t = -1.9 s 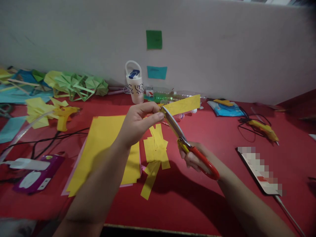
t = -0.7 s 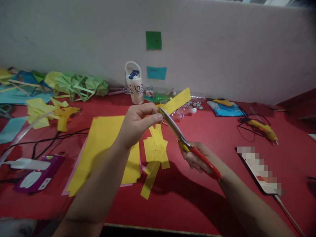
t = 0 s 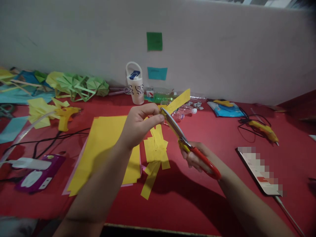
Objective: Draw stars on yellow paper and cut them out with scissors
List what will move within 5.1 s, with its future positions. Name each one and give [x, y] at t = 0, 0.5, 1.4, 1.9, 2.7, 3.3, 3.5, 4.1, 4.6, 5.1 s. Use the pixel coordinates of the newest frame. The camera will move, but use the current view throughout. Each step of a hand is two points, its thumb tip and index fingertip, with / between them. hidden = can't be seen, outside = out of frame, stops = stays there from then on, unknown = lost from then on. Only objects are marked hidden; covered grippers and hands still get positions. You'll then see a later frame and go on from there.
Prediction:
scissors with red and yellow handles: [184, 140] [184, 140] [216, 115] [220, 110] [234, 106] [232, 114] [212, 122] [190, 135] stops
yellow paper strip with drawn stars: [174, 104] [171, 104] [184, 133] [202, 138] [202, 131] [191, 126] [178, 113] [170, 105] stops
left hand: [163, 117]/[159, 125] [163, 117]/[159, 126] [179, 132]/[173, 137] [183, 143]/[178, 144] [202, 132]/[195, 135] [195, 132]/[193, 136] [183, 117]/[181, 120] [173, 112]/[172, 117] stops
right hand: [182, 153]/[189, 159] [184, 153]/[190, 159] [192, 133]/[200, 130] [200, 129]/[210, 126] [205, 123]/[214, 123] [207, 123]/[210, 130] [203, 134]/[198, 132] [185, 147]/[191, 152] [187, 145]/[193, 154] [187, 146]/[194, 154]

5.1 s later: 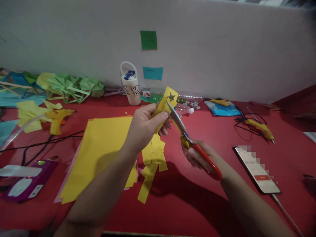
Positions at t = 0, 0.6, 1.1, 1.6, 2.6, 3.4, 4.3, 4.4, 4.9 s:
yellow paper strip with drawn stars: [164, 107] [164, 109] [164, 109] [163, 114] [172, 115] [169, 115] [158, 103] [158, 104] [159, 106]
left hand: [169, 113]/[168, 119] [169, 113]/[169, 117] [170, 114]/[168, 118] [164, 111]/[159, 117] [172, 113]/[171, 114] [168, 113]/[169, 113] [161, 109]/[158, 113] [161, 110]/[159, 114] [163, 113]/[160, 115]
right hand: [183, 148]/[191, 156] [181, 147]/[190, 156] [180, 147]/[189, 155] [182, 148]/[191, 153] [187, 153]/[188, 160] [181, 151]/[186, 158] [178, 152]/[187, 157] [179, 153]/[187, 157] [181, 151]/[190, 158]

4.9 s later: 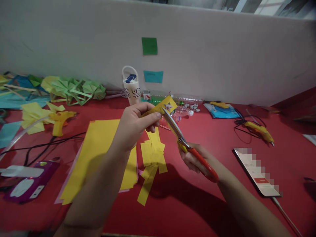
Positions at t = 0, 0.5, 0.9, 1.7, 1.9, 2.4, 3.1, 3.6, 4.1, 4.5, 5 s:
scissors with red and yellow handles: [183, 142] [184, 143] [183, 142] [185, 139] [186, 139] [207, 122] [212, 126] [181, 140] [184, 140] stops
yellow paper strip with drawn stars: [159, 109] [159, 109] [158, 111] [157, 105] [158, 104] [170, 122] [181, 130] [147, 102] [148, 104] [152, 103] [155, 107]
left hand: [163, 115]/[160, 118] [162, 117]/[160, 119] [161, 117]/[158, 120] [156, 115]/[150, 110] [153, 111]/[148, 103] [165, 119]/[160, 121] [187, 136]/[181, 144] [157, 104]/[156, 110] [157, 100]/[157, 106] [159, 103]/[159, 111] [161, 109]/[161, 112]
right hand: [181, 153]/[189, 160] [182, 155]/[189, 160] [181, 154]/[191, 159] [181, 151]/[191, 156] [180, 152]/[189, 156] [193, 131]/[199, 144] [198, 136]/[198, 141] [178, 155]/[186, 161] [180, 154]/[186, 159] [184, 154]/[187, 159] [183, 152]/[188, 159]

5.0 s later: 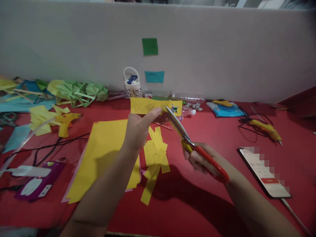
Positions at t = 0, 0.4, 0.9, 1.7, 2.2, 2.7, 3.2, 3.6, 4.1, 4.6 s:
yellow paper strip with drawn stars: [156, 107] [156, 107] [156, 107] [156, 107] [156, 110] [162, 112] [162, 114] [162, 114] [162, 113] [156, 108]
left hand: [162, 109]/[162, 111] [163, 109]/[163, 111] [162, 108]/[163, 111] [163, 108]/[163, 112] [161, 109]/[163, 112] [167, 111]/[169, 117] [166, 115]/[166, 119] [169, 113]/[169, 119] [171, 112]/[168, 121] [158, 109]/[163, 115]
right hand: [185, 151]/[191, 159] [186, 151]/[190, 160] [185, 153]/[192, 160] [182, 152]/[192, 160] [187, 153]/[193, 161] [188, 155]/[186, 163] [187, 156]/[185, 163] [187, 155]/[185, 163] [184, 153]/[186, 165] [184, 151]/[188, 160]

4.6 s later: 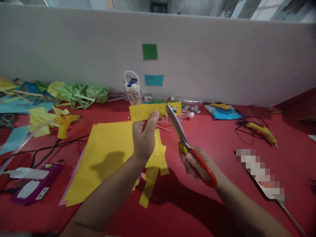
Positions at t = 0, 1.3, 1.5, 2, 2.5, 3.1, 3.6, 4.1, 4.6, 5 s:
yellow paper strip with drawn stars: [156, 111] [153, 106] [153, 107] [154, 102] [155, 100] [158, 101] [157, 102] [157, 103] [157, 104] [154, 110]
left hand: [157, 112]/[162, 117] [156, 111]/[158, 117] [156, 112]/[156, 119] [157, 113]/[159, 115] [159, 112]/[161, 112] [161, 114]/[162, 114] [158, 115]/[157, 120] [157, 114]/[155, 122] [158, 114]/[157, 121] [161, 117]/[160, 125]

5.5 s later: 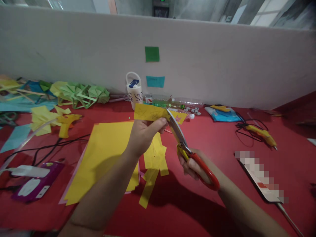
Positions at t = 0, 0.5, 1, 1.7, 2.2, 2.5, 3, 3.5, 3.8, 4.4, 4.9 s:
yellow paper strip with drawn stars: [159, 114] [159, 114] [159, 113] [162, 103] [169, 101] [171, 107] [172, 108] [172, 109] [172, 108] [160, 105] [162, 106]
left hand: [166, 119]/[164, 127] [165, 119]/[163, 129] [166, 119]/[164, 127] [158, 111]/[157, 118] [158, 114]/[158, 119] [159, 117]/[158, 122] [159, 117]/[158, 122] [159, 117]/[157, 123] [159, 117]/[157, 123] [161, 119]/[156, 125] [161, 121]/[157, 127]
right hand: [188, 160]/[187, 165] [187, 158]/[188, 165] [182, 156]/[187, 164] [178, 157]/[186, 164] [176, 159]/[186, 164] [176, 162]/[185, 165] [177, 160]/[188, 165] [177, 159]/[188, 165] [176, 160]/[186, 165] [176, 164]/[187, 165] [178, 161]/[188, 166]

